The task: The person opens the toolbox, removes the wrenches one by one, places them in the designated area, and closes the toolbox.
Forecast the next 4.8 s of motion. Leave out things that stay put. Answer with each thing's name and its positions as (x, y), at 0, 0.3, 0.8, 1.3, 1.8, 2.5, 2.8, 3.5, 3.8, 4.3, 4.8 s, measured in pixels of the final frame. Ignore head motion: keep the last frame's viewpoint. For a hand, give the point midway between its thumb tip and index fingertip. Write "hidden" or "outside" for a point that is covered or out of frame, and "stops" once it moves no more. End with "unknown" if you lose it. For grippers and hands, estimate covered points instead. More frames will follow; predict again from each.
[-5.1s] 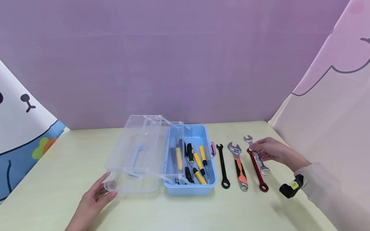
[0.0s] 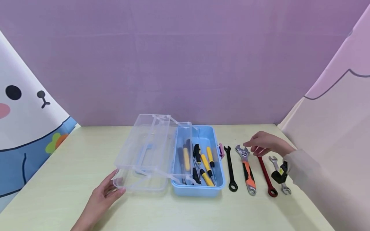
clear toolbox lid with blue handle: (145, 158) (145, 158) (145, 158) (145, 158) (145, 158) (145, 159) (145, 158) (145, 152) (145, 148) (150, 144) (156, 140)
left hand: (119, 179) (119, 179) (120, 180) (120, 179) (119, 180) (118, 180) (119, 178) (118, 166) (122, 162) (134, 156) (146, 154)
right hand: (245, 148) (234, 145) (222, 146) (218, 150) stops

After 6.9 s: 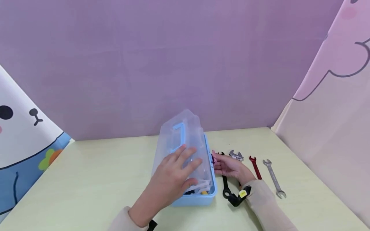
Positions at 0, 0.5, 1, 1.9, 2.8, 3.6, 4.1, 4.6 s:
clear toolbox lid with blue handle: (180, 151) (186, 156) (188, 159) stops
left hand: (199, 173) (210, 182) (214, 187) (214, 191) (211, 189) (203, 187) stops

